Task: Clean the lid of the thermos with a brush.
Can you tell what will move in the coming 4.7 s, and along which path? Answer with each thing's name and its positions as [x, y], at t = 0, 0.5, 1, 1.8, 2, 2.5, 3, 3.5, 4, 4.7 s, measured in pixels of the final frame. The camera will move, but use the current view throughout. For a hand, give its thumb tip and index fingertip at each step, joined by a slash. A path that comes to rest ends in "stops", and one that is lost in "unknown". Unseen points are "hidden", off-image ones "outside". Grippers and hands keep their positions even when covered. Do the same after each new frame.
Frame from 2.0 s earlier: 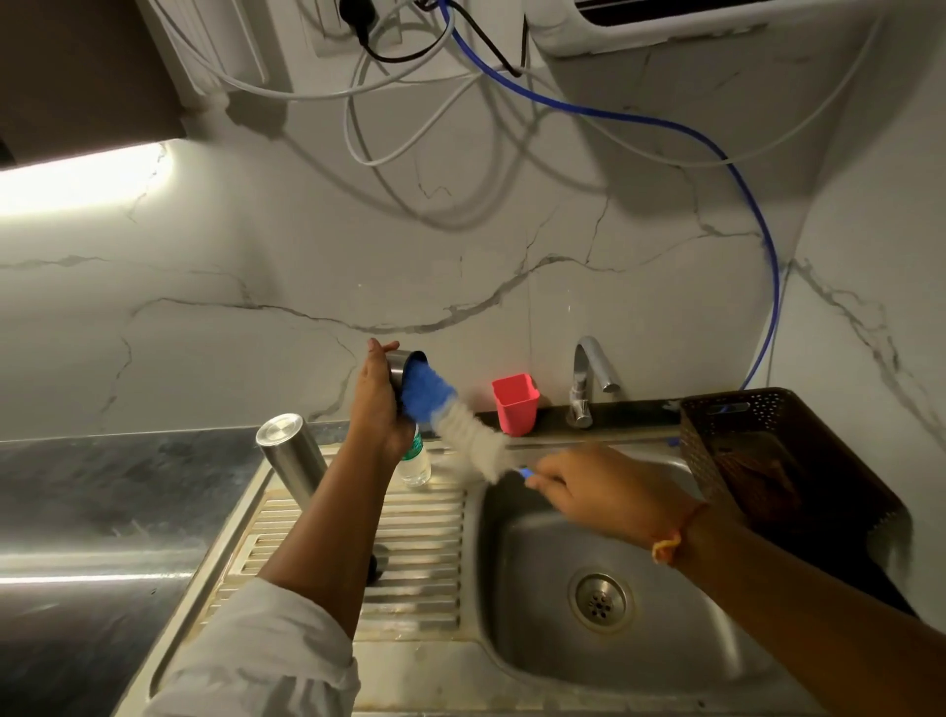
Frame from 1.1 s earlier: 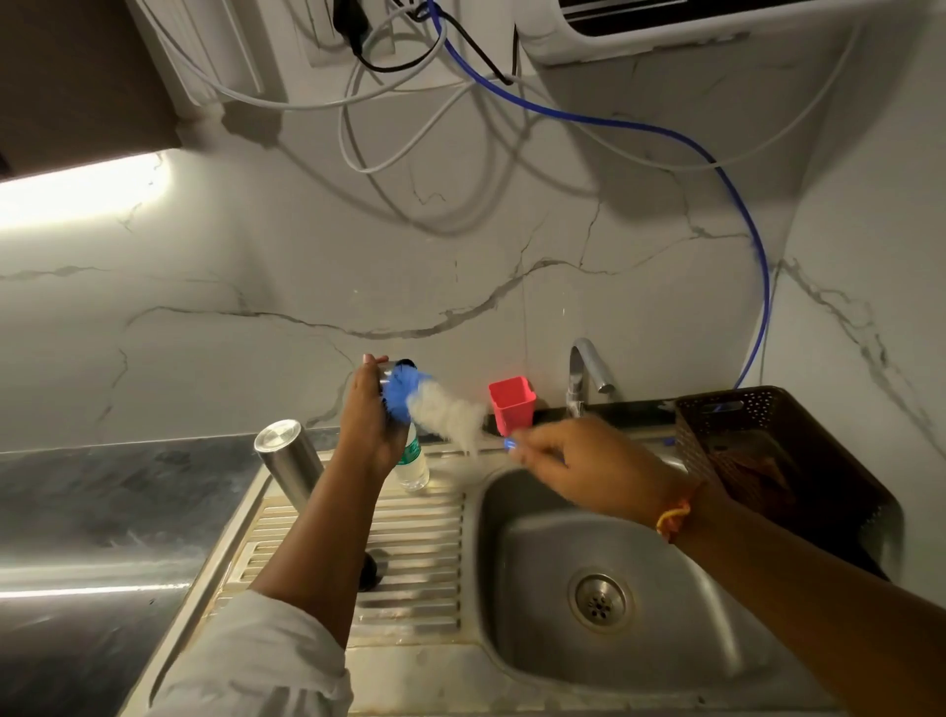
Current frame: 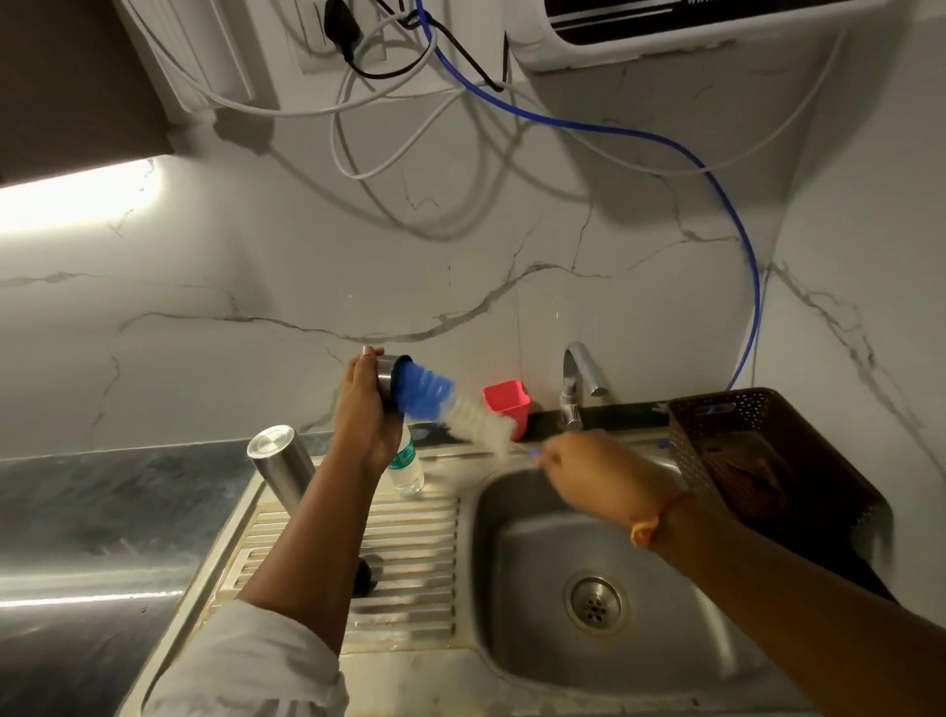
blue and white bottle brush: [473, 420] [459, 438] [503, 405] [499, 407] [503, 413] [501, 420] [501, 410] [493, 411] [488, 403] [480, 413]
steel thermos cup lid: [390, 380] [390, 381] [366, 382] [407, 389] [414, 392] [420, 385] [433, 378] [442, 400] [437, 395] [418, 383]
left hand: [373, 351]/[390, 360] [372, 359]/[388, 363] [342, 363]/[360, 370] [399, 377]/[403, 385] [400, 383]/[414, 385] [417, 385]/[430, 379] [440, 385]/[454, 378] [438, 383]/[451, 375] [417, 389]/[435, 377] [404, 390]/[425, 377]
right hand: [533, 462]/[533, 477] [516, 481]/[523, 507] [573, 442]/[563, 461] [556, 467]/[540, 457] [559, 473]/[545, 459] [555, 478]/[550, 481] [549, 458]/[542, 446] [547, 462]/[539, 446] [545, 455]/[538, 436] [530, 474]/[508, 483]

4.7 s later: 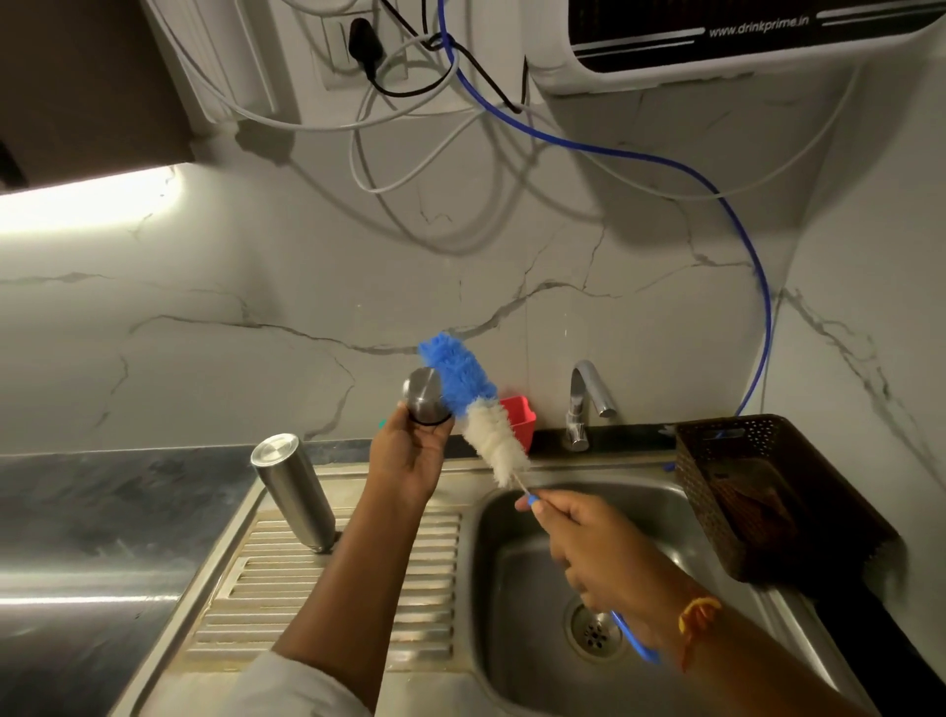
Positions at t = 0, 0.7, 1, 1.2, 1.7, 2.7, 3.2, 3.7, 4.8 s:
blue and white bottle brush: [489, 430] [480, 410] [476, 423] [484, 394] [476, 415] [479, 400] [470, 403] [509, 410] [481, 410]
steel thermos cup lid: [426, 396] [400, 390] [395, 403] [435, 395] [420, 405] [421, 389] [401, 380] [398, 364] [357, 360]
left hand: [412, 403]/[433, 390] [386, 395]/[394, 393] [377, 403]/[387, 403] [406, 396]/[420, 392] [397, 396]/[415, 392] [393, 383]/[407, 380] [380, 379]/[395, 377] [379, 371]/[391, 362] [341, 375]/[354, 369]
right hand: [538, 495]/[516, 503] [534, 467]/[526, 454] [530, 480]/[524, 467] [526, 452]/[527, 446] [528, 478]/[526, 477] [529, 466]/[525, 456] [521, 468]/[515, 464] [548, 466]/[545, 450] [529, 480]/[520, 461]

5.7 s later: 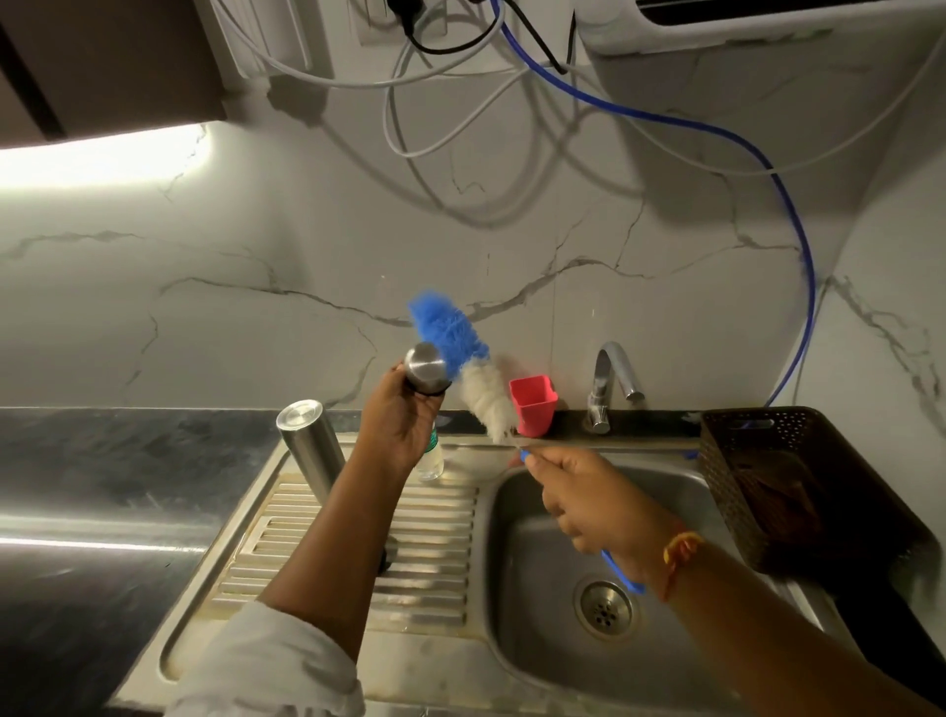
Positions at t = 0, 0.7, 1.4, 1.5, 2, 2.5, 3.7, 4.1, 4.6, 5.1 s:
blue and white bottle brush: [482, 389] [466, 389] [452, 389] [462, 405] [461, 420] [472, 490] [460, 535] [503, 480] [549, 404] [561, 388]
steel thermos cup lid: [427, 368] [390, 359] [380, 370] [353, 371] [369, 441] [417, 513] [419, 546] stops
black thermos stopper: [384, 557] [384, 557] [384, 557] [384, 557] [384, 557] hidden [354, 547] [394, 473] [481, 393] [516, 371]
left hand: [413, 369]/[427, 359] [376, 363]/[387, 356] [365, 377]/[378, 366] [344, 380]/[357, 369] [391, 438]/[379, 432] [435, 531]/[418, 506] [386, 567]/[368, 546] [413, 470]/[408, 466] [470, 374]/[475, 374] [489, 359]/[496, 359]
right hand: [531, 450]/[509, 459] [513, 449]/[501, 435] [504, 448]/[492, 437] [516, 455]/[505, 443] [508, 484]/[496, 470] [514, 549]/[510, 535] [497, 587]/[498, 578] [548, 548]/[535, 541] [611, 479]/[601, 451] [628, 457]/[617, 437]

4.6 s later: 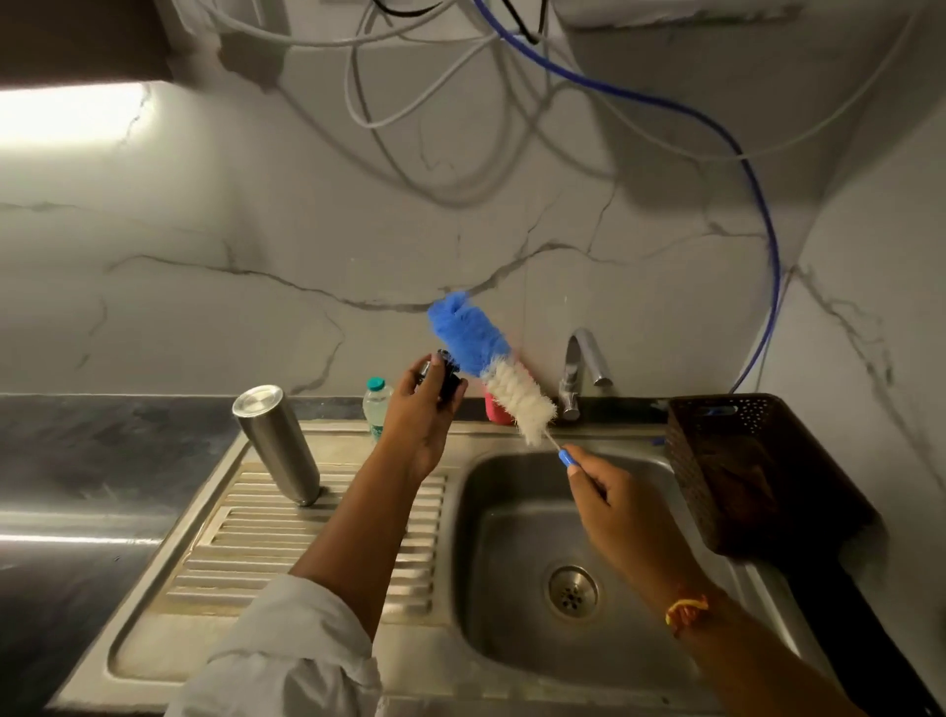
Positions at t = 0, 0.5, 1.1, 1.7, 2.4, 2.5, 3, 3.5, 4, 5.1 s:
blue and white bottle brush: [514, 390] [527, 374] [523, 376] [522, 353] [495, 372] [512, 366] [514, 368] [475, 365] [481, 363] [468, 366]
black thermos stopper: [440, 378] [472, 356] [447, 335] [481, 354] [428, 332] [464, 343] [466, 339] [469, 388] [415, 345] [380, 321]
left hand: [435, 360]/[441, 360] [454, 344]/[462, 344] [432, 339]/[434, 334] [459, 355]/[473, 352] [429, 342]/[421, 335] [453, 354]/[446, 344] [448, 349]/[449, 337] [470, 380]/[477, 373] [419, 347]/[406, 342] [397, 339]/[381, 317]
right hand: [574, 466]/[565, 438] [592, 443]/[582, 424] [579, 452]/[561, 434] [574, 426]/[552, 424] [557, 441]/[540, 422] [560, 429]/[550, 415] [557, 436]/[539, 433] [541, 429]/[516, 435] [536, 425]/[528, 403] [532, 422]/[523, 418]

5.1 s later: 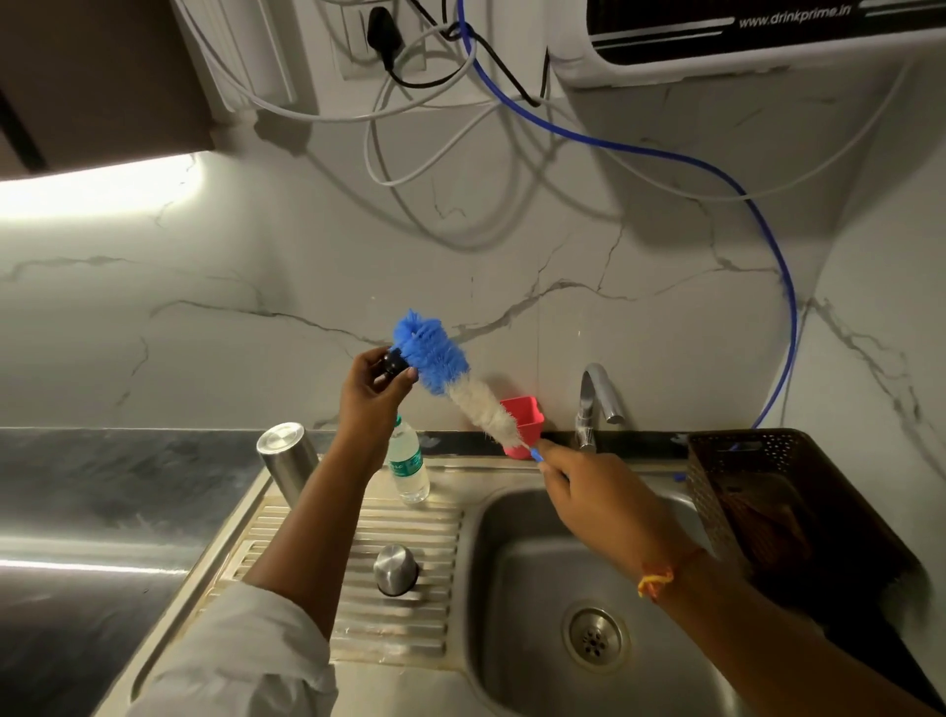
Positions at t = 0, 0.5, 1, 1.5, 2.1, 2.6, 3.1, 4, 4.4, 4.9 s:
blue and white bottle brush: [479, 405] [495, 402] [476, 401] [499, 377] [481, 396] [497, 380] [486, 394] [484, 380] [477, 394] [490, 388]
black thermos stopper: [393, 365] [371, 353] [408, 361] [432, 368] [405, 365] [443, 383] [433, 367] [419, 367] [400, 358] [410, 351]
left hand: [412, 378]/[396, 357] [379, 360]/[369, 350] [413, 371]/[411, 360] [429, 378]/[430, 363] [410, 373]/[412, 356] [443, 390]/[444, 371] [430, 381]/[426, 358] [437, 381]/[413, 356] [422, 370]/[406, 346] [428, 371]/[408, 351]
right hand: [541, 462]/[533, 456] [546, 461]/[537, 445] [525, 457]/[507, 456] [545, 429]/[530, 433] [536, 454]/[524, 445] [548, 438]/[538, 433] [527, 457]/[509, 459] [537, 444]/[527, 432] [530, 453]/[522, 451] [535, 451]/[516, 455]

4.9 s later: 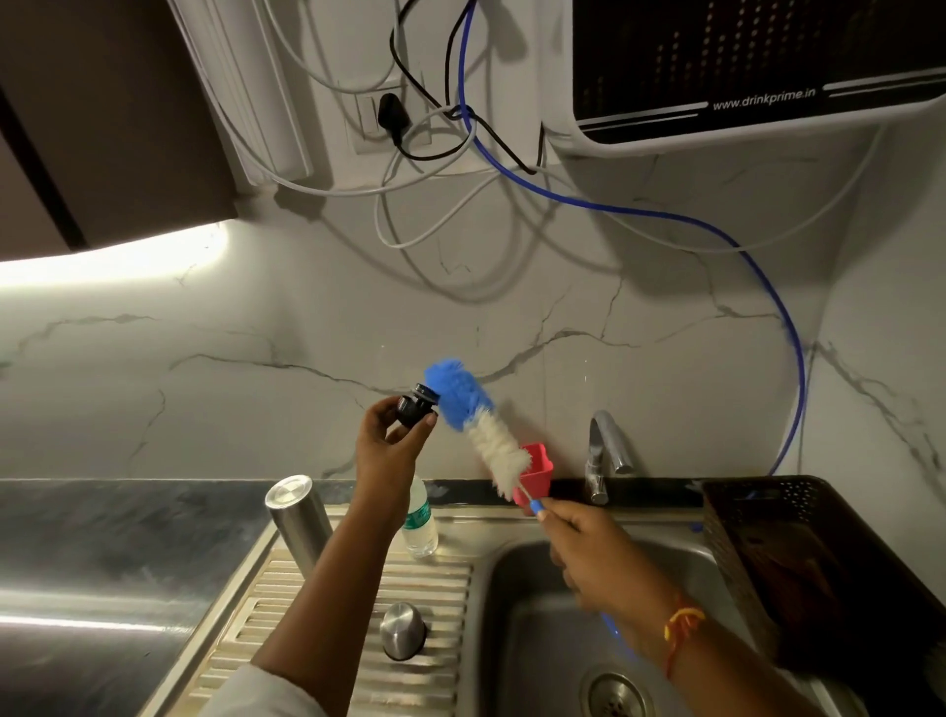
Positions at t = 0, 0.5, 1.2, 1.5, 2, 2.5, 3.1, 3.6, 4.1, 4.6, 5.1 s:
blue and white bottle brush: [494, 442] [489, 440] [493, 433] [483, 430] [483, 453] [504, 426] [489, 459] [506, 449] [496, 445] [502, 434] [487, 447]
black thermos stopper: [415, 405] [445, 418] [421, 414] [426, 414] [437, 417] [443, 424] [432, 434] [417, 427] [441, 433] [432, 433] [429, 435]
left hand: [433, 424]/[414, 405] [447, 438]/[438, 417] [431, 435]/[414, 407] [436, 434]/[422, 407] [446, 440]/[435, 411] [450, 443]/[439, 419] [448, 454]/[430, 419] [430, 445]/[412, 419] [448, 452]/[435, 426] [430, 431]/[429, 428] [422, 425]/[430, 424]
right hand: [540, 507]/[522, 511] [531, 504]/[511, 511] [536, 495]/[522, 504] [527, 490]/[517, 507] [524, 506]/[510, 514] [541, 482]/[531, 499] [533, 519]/[532, 530] [550, 517]/[545, 498] [540, 504]/[533, 502] [545, 501]/[540, 490] [536, 519]/[527, 492]

